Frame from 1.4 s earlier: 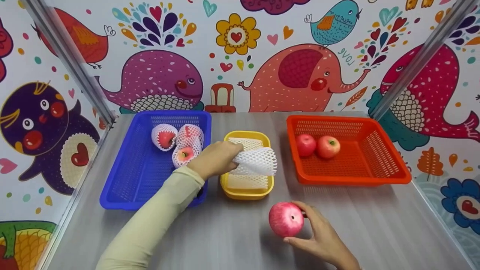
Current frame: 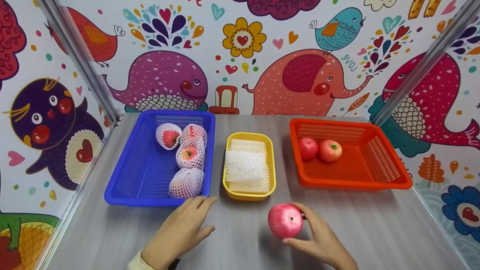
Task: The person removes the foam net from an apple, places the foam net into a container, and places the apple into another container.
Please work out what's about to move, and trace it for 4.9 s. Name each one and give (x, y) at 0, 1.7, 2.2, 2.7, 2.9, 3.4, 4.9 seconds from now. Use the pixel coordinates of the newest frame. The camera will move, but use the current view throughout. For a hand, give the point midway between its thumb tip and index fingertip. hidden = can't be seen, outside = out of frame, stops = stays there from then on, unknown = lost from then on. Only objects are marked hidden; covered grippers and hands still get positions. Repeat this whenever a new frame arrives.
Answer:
pinkish red apple: (285, 221) hidden (352, 154) stops
red and yellow apple: (186, 184) (186, 184) (186, 184) (186, 184) (186, 184) (188, 183) (193, 174)
white foam net: (187, 183) (187, 183) (187, 183) (187, 183) (187, 183) (191, 182) (198, 172)
left hand: (216, 217) (213, 226) (216, 221) (218, 221) (217, 216) (190, 183) (191, 179)

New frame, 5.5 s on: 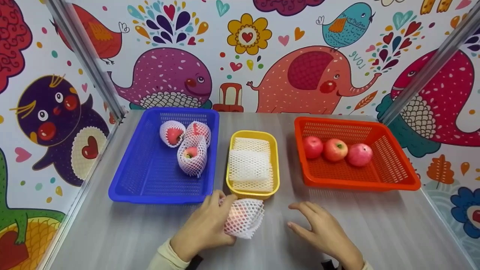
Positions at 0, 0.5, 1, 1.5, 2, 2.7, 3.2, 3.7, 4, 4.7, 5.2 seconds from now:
red and yellow apple: (239, 218) (243, 228) (244, 228) (252, 226) (261, 230) (267, 230) (282, 225) (286, 227) stops
white foam net: (245, 218) (248, 227) (250, 227) (258, 226) (266, 231) (268, 231) (260, 224) (254, 161) (263, 160) (259, 177) (255, 178)
left hand: (233, 220) (240, 232) (238, 233) (247, 229) (255, 231) (246, 232) (232, 226) (232, 168) (243, 165) (238, 186) (226, 202)
right hand: (289, 219) (286, 221) (282, 222) (268, 232) (262, 235) (269, 232) (282, 229) (287, 231) stops

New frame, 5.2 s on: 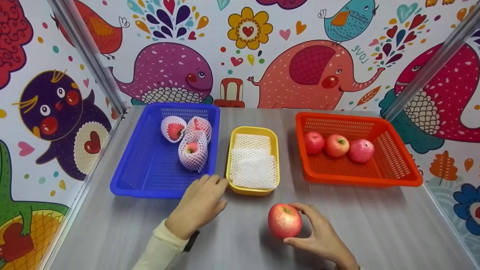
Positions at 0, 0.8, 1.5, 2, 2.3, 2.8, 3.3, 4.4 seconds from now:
red and yellow apple: (285, 221) (313, 189) (377, 162) (373, 165) stops
left hand: (225, 196) (215, 214) (213, 215) (213, 216) (213, 216) (217, 215) (219, 215) (172, 123)
right hand: (286, 226) (317, 194) (378, 172) unknown

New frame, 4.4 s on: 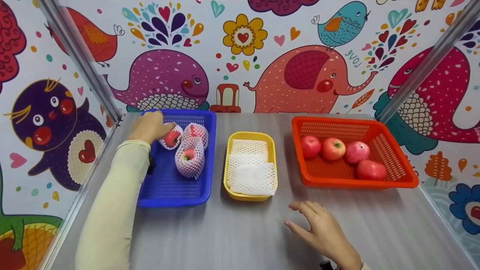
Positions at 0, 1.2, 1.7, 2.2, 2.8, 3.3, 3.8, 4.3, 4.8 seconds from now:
red apple: (169, 137) (166, 133) (180, 145) (216, 189) (246, 234) (243, 232) (251, 232) (257, 233) (263, 232)
white foam net: (170, 136) (169, 131) (182, 144) (218, 189) (248, 234) (246, 233) (253, 233) (260, 234) (265, 235)
left hand: (169, 130) (164, 128) (184, 148) (218, 195) (247, 241) (243, 236) (250, 235) (255, 237) (262, 235)
right hand: (287, 219) (283, 221) (279, 222) (280, 224) (280, 226) (279, 228) (277, 228) (269, 234) (269, 236)

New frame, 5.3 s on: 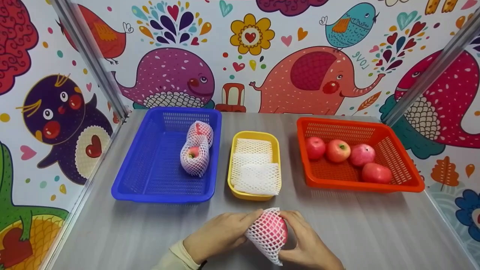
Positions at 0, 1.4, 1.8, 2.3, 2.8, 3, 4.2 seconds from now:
red apple: (271, 232) (284, 232) (284, 230) (282, 230) (288, 223) (310, 201) (344, 171)
white foam net: (267, 235) (261, 167) (255, 169) (252, 173) stops
left hand: (254, 226) (248, 172) (235, 174) (220, 217) (217, 223) (217, 224) (216, 229)
right hand: (277, 236) (284, 236) (284, 234) (282, 234) (290, 226) (311, 205) (347, 175)

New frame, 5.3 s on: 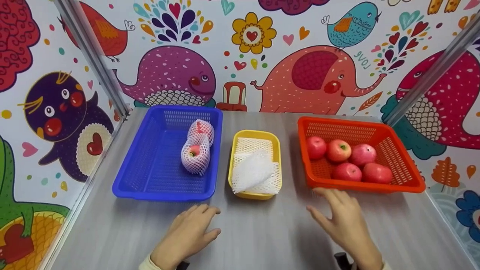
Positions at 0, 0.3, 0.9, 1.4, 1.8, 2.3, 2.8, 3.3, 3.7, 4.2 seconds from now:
red apple: (195, 155) (195, 155) (195, 155) (195, 155) (177, 160) (183, 160) (193, 157) (235, 201) (247, 221) (244, 225)
white foam net: (195, 157) (195, 157) (195, 157) (199, 159) (182, 160) (186, 160) (196, 157) (237, 202) (249, 222) (247, 226)
left hand: (219, 225) (219, 222) (211, 171) (198, 158) (177, 153) (182, 163) (192, 161) (233, 205) (245, 226) (244, 226)
right hand: (311, 202) (301, 211) (298, 213) (300, 217) (295, 218) (293, 219) (292, 218) (290, 220) stops

